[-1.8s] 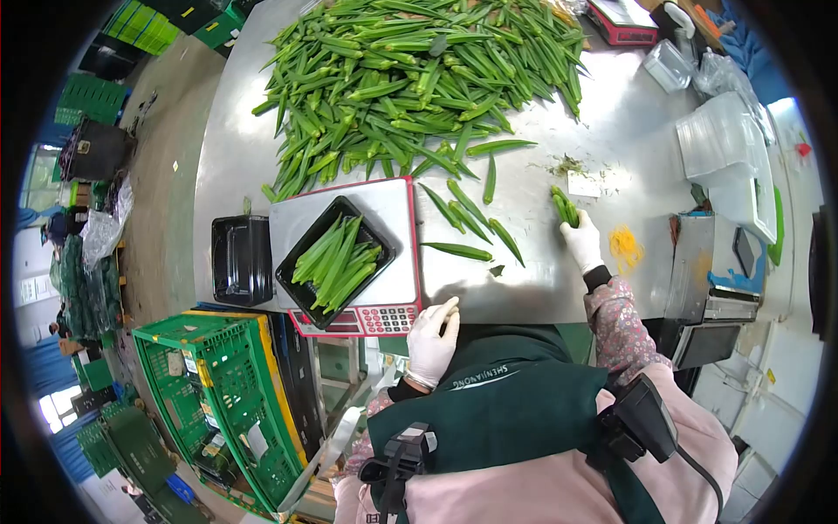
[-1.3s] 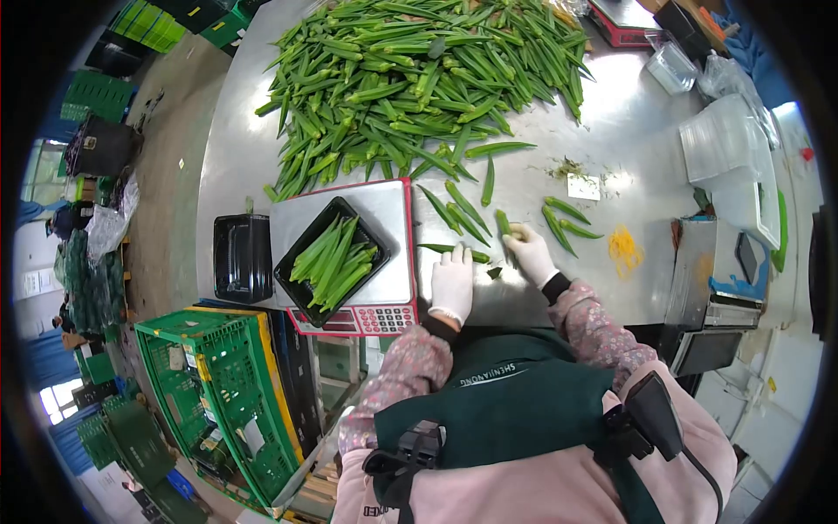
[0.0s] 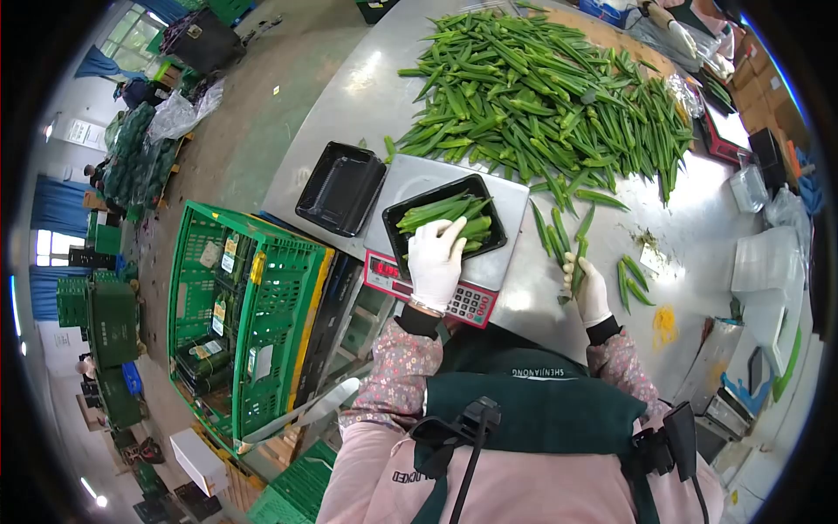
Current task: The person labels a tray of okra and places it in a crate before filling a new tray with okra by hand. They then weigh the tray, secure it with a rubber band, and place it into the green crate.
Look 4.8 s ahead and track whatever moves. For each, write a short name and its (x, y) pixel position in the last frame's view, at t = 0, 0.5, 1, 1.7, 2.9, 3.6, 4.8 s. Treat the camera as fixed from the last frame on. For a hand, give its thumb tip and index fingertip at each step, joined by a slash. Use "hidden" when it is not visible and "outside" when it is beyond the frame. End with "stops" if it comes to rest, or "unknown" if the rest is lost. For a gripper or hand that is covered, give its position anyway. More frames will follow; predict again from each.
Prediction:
black tray of okra: (445, 223) (445, 223) (445, 223) (442, 228) (464, 226) (457, 222) (513, 225)
okra pod: (579, 265) (562, 265) (481, 203) hidden hidden hidden hidden
left hand: (464, 243)/(462, 220) (332, 299)/(325, 284) (392, 275)/(376, 256) (402, 258)/(393, 237) (438, 241)/(435, 226) (433, 237)/(429, 212) (495, 224)/(506, 198)
right hand: (582, 259)/(565, 256) (575, 255)/(562, 254) (503, 207)/(505, 185) (461, 227)/(481, 185) (507, 221)/(508, 216) (487, 207)/(491, 193) (779, 272)/(783, 274)

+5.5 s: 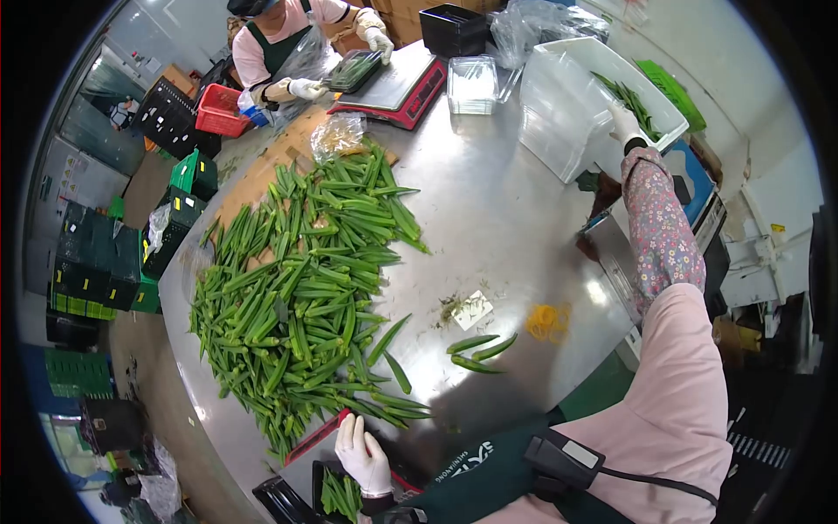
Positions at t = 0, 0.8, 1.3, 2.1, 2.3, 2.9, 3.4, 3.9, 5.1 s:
stack of clear plastic lids: (563, 115) (549, 127) (529, 132) (623, 299) (627, 310) stops
white foam box: (622, 98) (622, 98) (622, 98) (622, 98) (622, 98) (607, 105) (596, 104) (579, 112) (579, 106)
bunch of three okra pods: (479, 352) (479, 352) (479, 352) (479, 352) (479, 352) (479, 352) (488, 350) (483, 347) (423, 348)
left hand: (364, 436)/(358, 420) (474, 133)/(466, 125) (495, 128)/(493, 128) (624, 373)/(593, 334) (626, 385)/(597, 342) (536, 363)/(539, 340) (477, 366)/(474, 340) (470, 357)/(464, 335) (438, 364)/(409, 349)
right hand: (605, 97)/(611, 107) (575, 168)/(561, 178) (557, 180)/(545, 194) (644, 316)/(635, 315) (642, 324)/(635, 325) (643, 153)/(641, 150) (576, 161)/(573, 158) (583, 76)/(595, 73) (583, 103)/(590, 101)

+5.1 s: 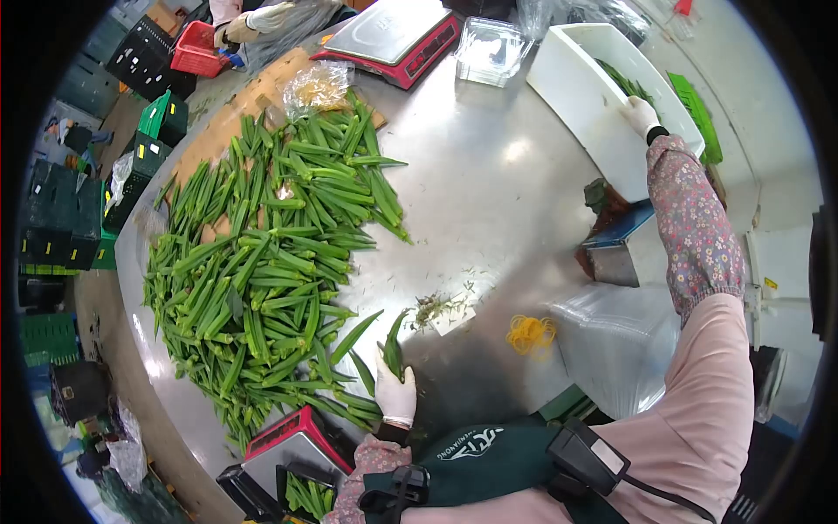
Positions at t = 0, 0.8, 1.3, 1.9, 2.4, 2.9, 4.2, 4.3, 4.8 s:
stack of clear plastic lids: (615, 346) (615, 346) (615, 346) (615, 346) (615, 346) (622, 355) (619, 328) stops
bunch of three okra pods: (393, 348) (399, 349) (454, 424) hidden hidden hidden hidden hidden hidden
left hand: (409, 371)/(378, 351) (407, 359)/(401, 356) (473, 426)/(473, 416) (405, 454)/(408, 435) (413, 487)/(410, 470) (380, 511)/(373, 496) (376, 520)/(363, 506) outside/(356, 512) outside
right hand: (616, 105)/(624, 104) (548, 140)/(542, 111) (460, 396)/(450, 378) (678, 238)/(691, 165) (477, 467)/(473, 452) (559, 443)/(578, 424) (665, 358)/(681, 347) (631, 489)/(655, 470) (329, 516)/(322, 491)

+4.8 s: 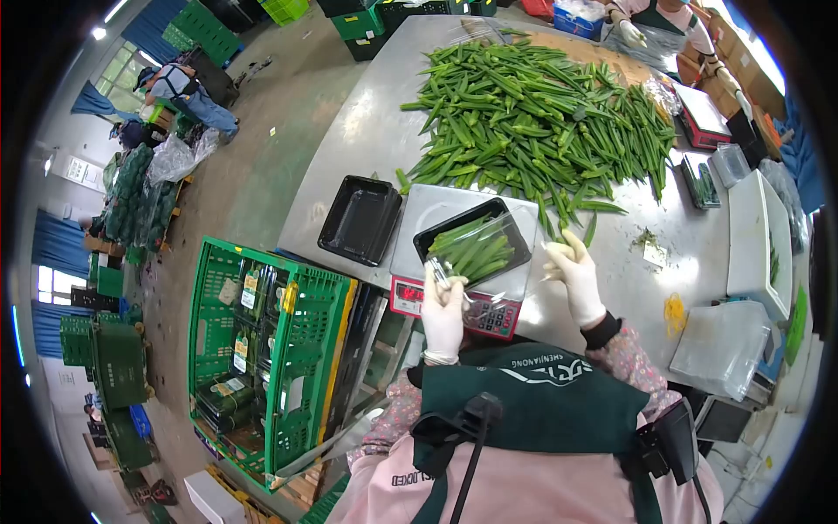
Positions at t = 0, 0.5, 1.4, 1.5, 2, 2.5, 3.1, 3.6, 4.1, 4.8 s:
black tray of okra: (471, 246) (469, 246) (467, 251) (470, 254) (460, 272) (480, 274) (575, 271) (517, 261) (470, 319) (408, 314)
clear plastic lid: (479, 254) (467, 243) (468, 249) (472, 251) (467, 271) (489, 272) (576, 272) (513, 265) (463, 327) (399, 319)
yellow rubber band: hidden hidden hidden hidden hidden (676, 313) hidden hidden (490, 293) (399, 305)
left hand: (458, 285)/(434, 261) (430, 267)/(407, 249) (436, 229)/(424, 213) (451, 244)/(445, 235) (448, 275)/(449, 270) (469, 288)/(475, 278) (550, 280)/(563, 274) (486, 288)/(499, 272) (447, 332)/(459, 284) (377, 327)/(387, 306)
right hand: (553, 249)/(557, 233) (515, 232)/(517, 219) (512, 244)/(515, 220) (513, 244)/(514, 220) (590, 256)/(594, 246) (677, 315)/(677, 320) (601, 265)/(583, 260) (538, 265)/(522, 263) (521, 301)/(481, 271) (469, 305)/(461, 294)

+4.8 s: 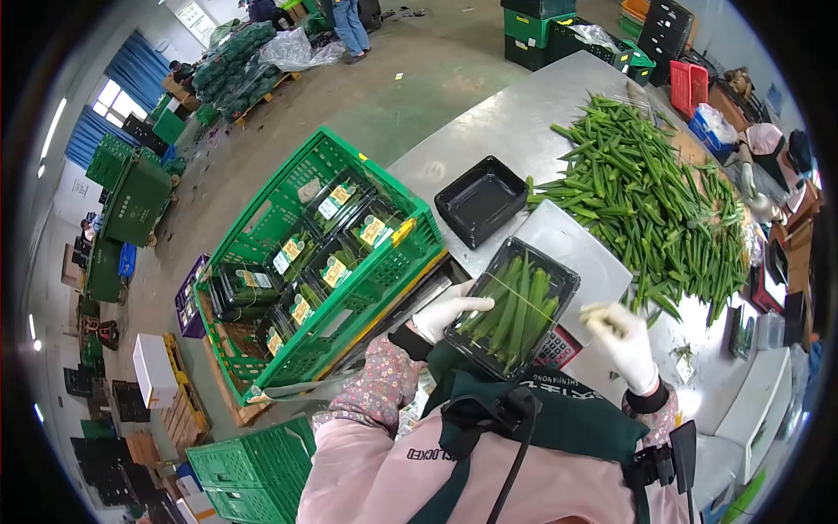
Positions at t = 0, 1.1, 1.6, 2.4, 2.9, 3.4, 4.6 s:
black tray of okra: (512, 308) (292, 215) (323, 187) hidden hidden hidden (331, 190)
clear plastic lid: (512, 308) (291, 214) (323, 186) hidden hidden hidden (331, 189)
lidded black tray of okra: (740, 333) (740, 333) (740, 333) (740, 333) (743, 331) (740, 325) (260, 252)
yellow rubber band: (520, 296) (302, 207) (328, 185) hidden hidden hidden hidden
left hand: (494, 305)/(502, 291) (274, 232)/(281, 227) (302, 199)/(308, 199) (325, 159)/(305, 146) (583, 219)/(579, 206) (598, 234)/(602, 227) (229, 262)/(230, 259)
right hand: (589, 328)/(586, 315) (530, 248)/(509, 248) (549, 267)/(533, 270) (723, 347)/(716, 344) (743, 350)/(735, 357) (738, 348)/(740, 344) (594, 290)/(576, 288)

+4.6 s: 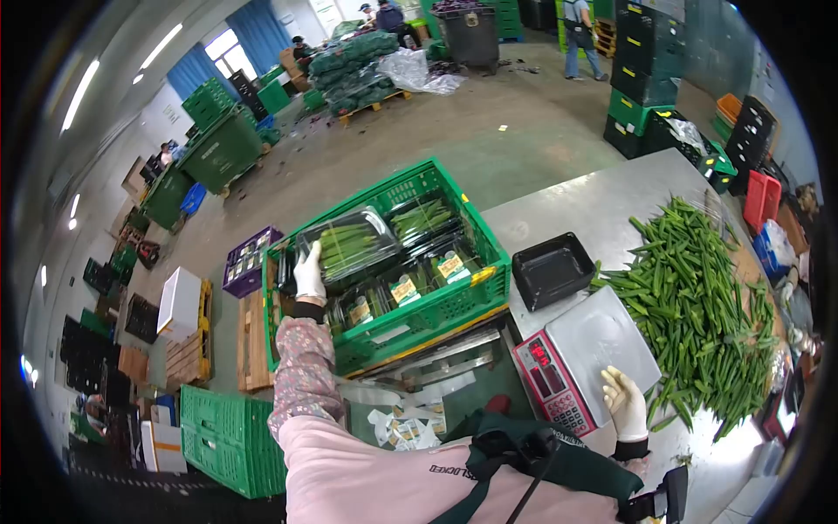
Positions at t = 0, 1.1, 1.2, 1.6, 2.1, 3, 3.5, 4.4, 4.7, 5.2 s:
lidded black tray of okra: (347, 246) (434, 256) (434, 256) (434, 256) hidden hidden hidden hidden hidden hidden
black plastic tray: (553, 270) (553, 270) (553, 270) (553, 270) (554, 267) (613, 366) (605, 367) (630, 372) stops
handful of okra pods: hidden hidden hidden hidden (706, 418) (651, 391) (663, 387) (623, 370) stops
left hand: (315, 243)/(315, 241) (476, 228)/(467, 190) (522, 264)/(508, 221) (566, 298)/(561, 273) (550, 280)/(541, 283) (589, 393)/(604, 380) (583, 368)/(592, 333) (610, 362)/(627, 334) (667, 424)/(681, 407) (668, 405)/(676, 382)
right hand: (625, 376)/(610, 370) (658, 365)/(672, 340) (655, 397)/(667, 376) (671, 401)/(680, 381) (741, 365)/(735, 363) (650, 395)/(663, 398) (665, 398)/(673, 395) (723, 468)/(718, 467) (752, 451)/(751, 444) (692, 392)/(708, 386)

